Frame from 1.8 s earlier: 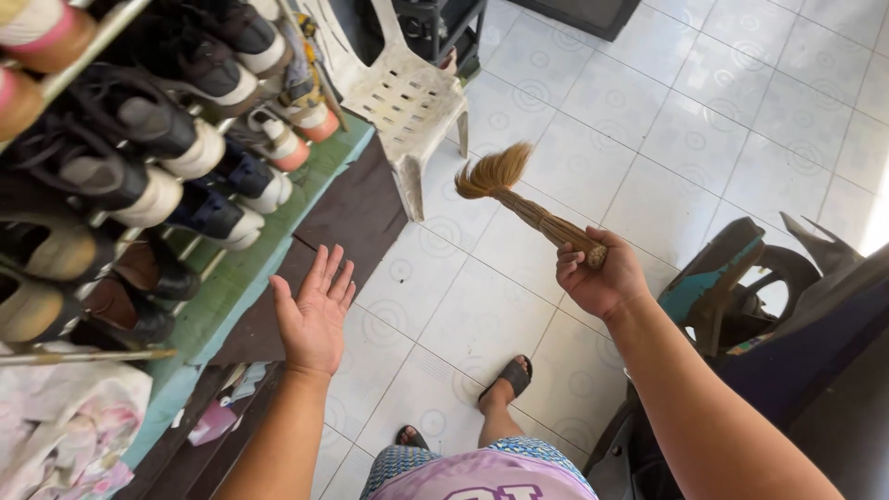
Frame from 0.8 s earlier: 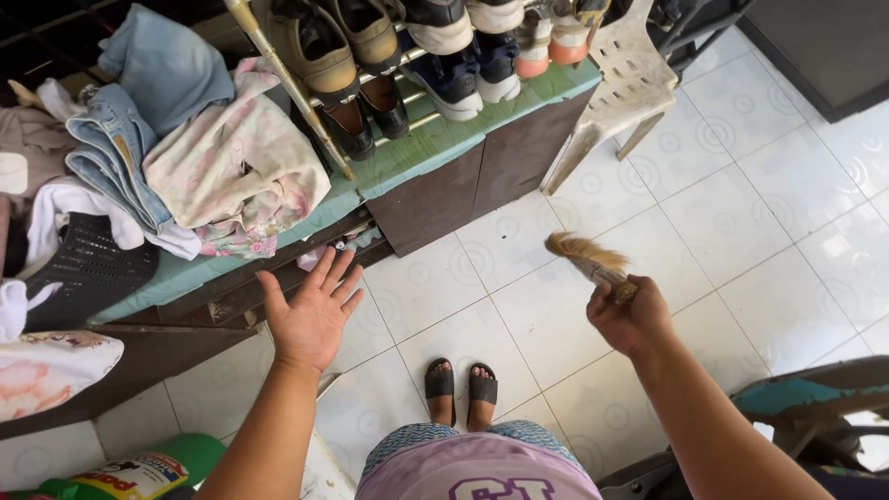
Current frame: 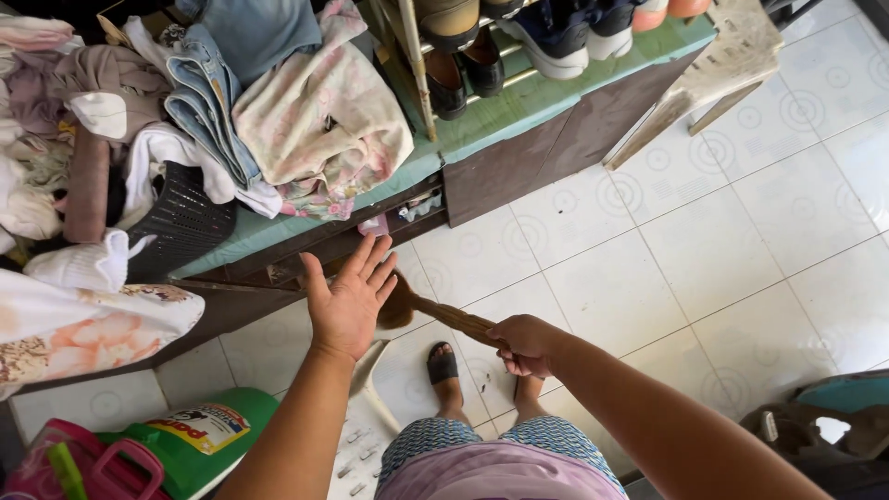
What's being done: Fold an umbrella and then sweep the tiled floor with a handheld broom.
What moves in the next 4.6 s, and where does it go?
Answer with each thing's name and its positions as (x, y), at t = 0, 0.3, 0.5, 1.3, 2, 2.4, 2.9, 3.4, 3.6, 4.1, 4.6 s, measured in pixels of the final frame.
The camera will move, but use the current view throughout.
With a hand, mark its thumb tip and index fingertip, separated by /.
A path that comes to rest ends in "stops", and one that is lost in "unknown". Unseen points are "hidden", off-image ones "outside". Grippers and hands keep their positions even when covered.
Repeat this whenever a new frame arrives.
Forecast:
brown grass hand broom: (438, 311) (528, 278) (597, 265) (680, 297) (657, 240) (712, 265) (744, 399) (813, 414) (752, 451) (874, 439) (680, 320)
left hand: (299, 256)/(374, 233) (317, 264)/(389, 248) (359, 264)/(427, 252) (512, 232)/(553, 243) (513, 210)/(550, 228) (573, 222)/(608, 239) (634, 297)/(662, 310) (692, 342)/(715, 351) (728, 359)/(743, 364) (652, 361)/(672, 357) (624, 289)/(650, 296)
right hand: (493, 330)/(494, 339) (557, 315)/(559, 325) (617, 321)/(623, 320) (688, 352)/(686, 353) (670, 288)/(661, 289) (738, 341)/(738, 340) (778, 464)/(778, 464) outside outside outside (729, 396)/(712, 394)

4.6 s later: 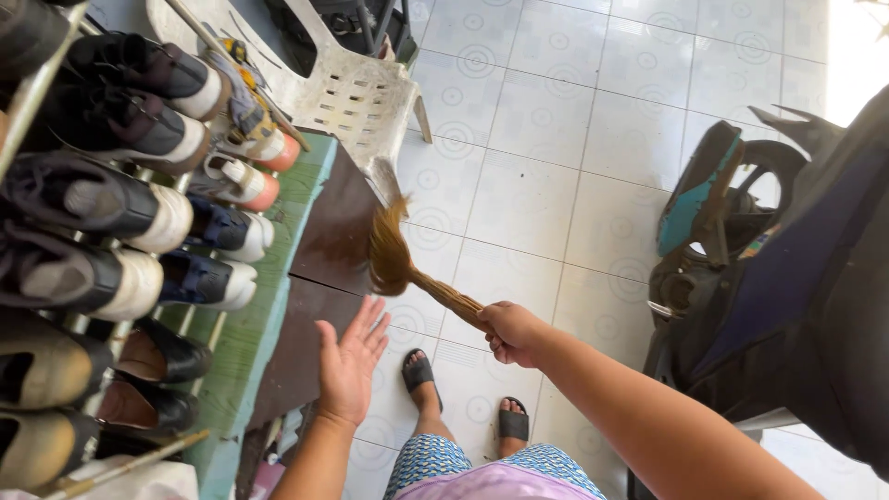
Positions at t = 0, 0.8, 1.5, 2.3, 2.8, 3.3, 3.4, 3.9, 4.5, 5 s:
brown grass hand broom: (424, 282) (435, 245) (441, 228) (584, 174) (564, 257) (627, 196) (615, 222) (620, 258) (506, 166) (392, 153)
left hand: (313, 321)/(367, 294) (287, 228)/(343, 227) (314, 189)/(369, 189) (409, 175)/(443, 182) (458, 157)/(490, 167) (465, 183)/(494, 192) (467, 184)/(496, 193) (464, 176)/(494, 186) (385, 167)/(422, 175) (336, 130)/(377, 138)
right hand: (484, 312)/(481, 315) (462, 280)/(463, 286) (504, 271)/(504, 268) (596, 233)/(610, 228) (620, 276)/(619, 273) (664, 266)/(676, 246) (676, 276)/(678, 258) (653, 294)/(657, 290) (558, 209)/(557, 214) (427, 178)/(429, 189)

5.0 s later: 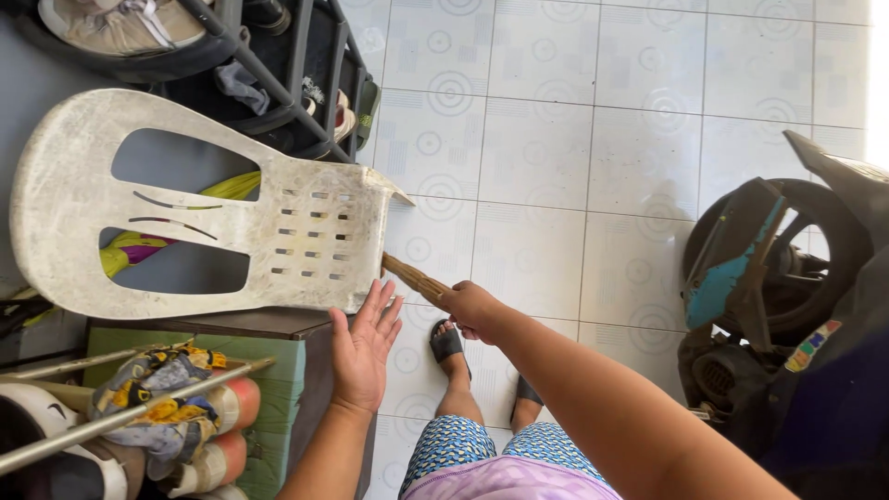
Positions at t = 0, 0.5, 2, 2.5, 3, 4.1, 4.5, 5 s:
brown grass hand broom: (399, 268) (539, 218) (607, 322) (716, 271) (656, 292) (460, 219) (459, 211) (446, 185)
left hand: (327, 310)/(379, 280) (328, 275)/(376, 259) (493, 232)/(533, 231) (538, 275)/(567, 267) (559, 272)/(586, 265) (364, 248)/(411, 231) (294, 240)/(350, 224) (302, 219)/(358, 209)
right hand: (444, 299)/(447, 300) (548, 286)/(561, 284) (719, 362)/(707, 354) (733, 344)/(744, 331) (752, 353)/(748, 338) (534, 261)/(530, 264) (502, 245)/(498, 255) (480, 267)/(493, 263)

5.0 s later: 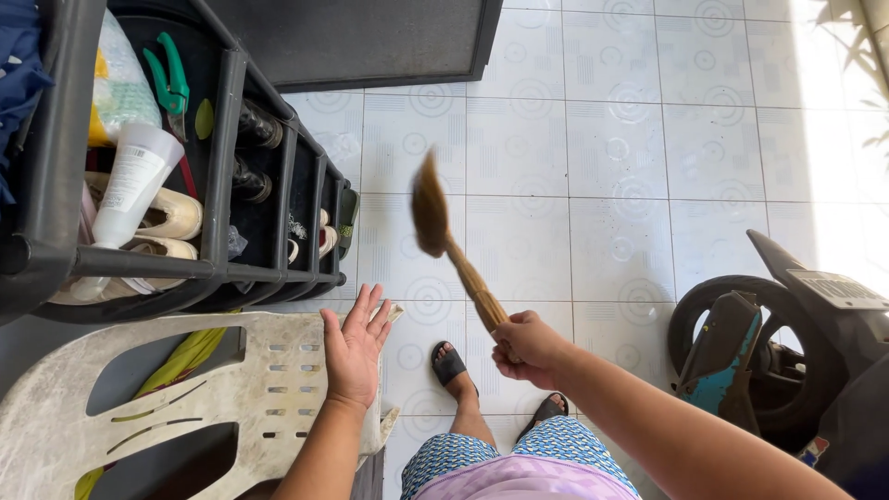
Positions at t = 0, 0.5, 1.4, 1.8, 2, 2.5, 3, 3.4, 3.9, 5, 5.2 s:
brown grass hand broom: (453, 250) (505, 264) (466, 286) (576, 237) (528, 247) (555, 265) (556, 224) (434, 236) (500, 210) (368, 170) (328, 158)
clear plastic wrapper: (342, 147) (342, 147) (342, 147) (342, 147) (342, 147) (342, 147) (342, 147) (342, 147) (342, 147) (405, 107) (430, 91)
left hand: (321, 310)/(369, 285) (317, 286)/(369, 260) (326, 257)/(377, 236) (316, 253)/(372, 236) (316, 247)/(374, 232) (275, 246)/(360, 227) (243, 277)/(321, 248) (269, 265)/(339, 241) (243, 255)/(311, 231) (239, 239)/(306, 218) (244, 241)/(309, 219)
right hand: (497, 331)/(505, 321) (528, 299)/(535, 296) (522, 316)/(521, 315) (600, 307)/(609, 295) (590, 319)/(594, 304) (604, 310)/(600, 314) (598, 293)/(596, 288) (499, 280)/(512, 272) (518, 277)/(539, 268) (368, 251)/(400, 244) (349, 224)/(369, 224)

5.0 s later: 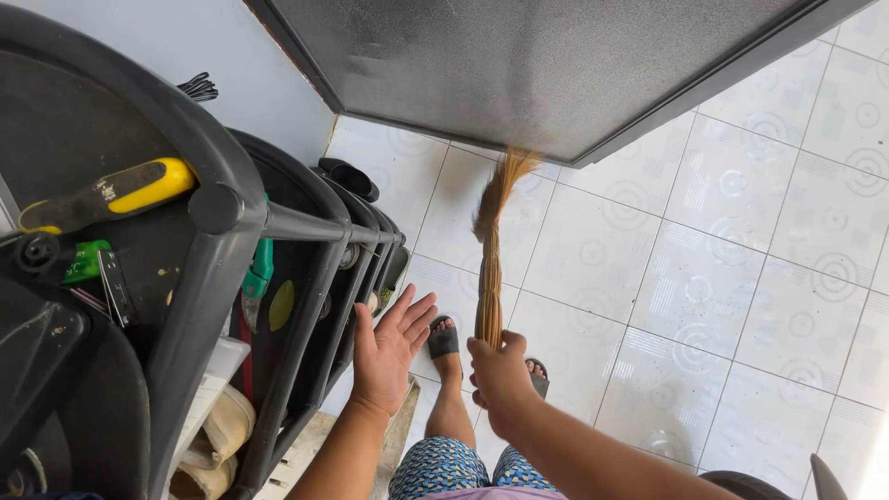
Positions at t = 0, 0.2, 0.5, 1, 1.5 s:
brown grass hand broom: (490, 247) (453, 222) (463, 219) (460, 238) (570, 256)
clear plastic wrapper: (570, 206) (603, 201) (627, 212) (627, 212) (635, 200)
left hand: (355, 304)/(417, 286) (358, 306)/(420, 286) (359, 310)/(421, 289) (373, 303)/(426, 281) (392, 303)/(441, 288)
right hand: (470, 338)/(498, 331) (456, 301)/(471, 299) (476, 268)/(478, 279) (497, 292)/(496, 304) (562, 333)/(580, 331)

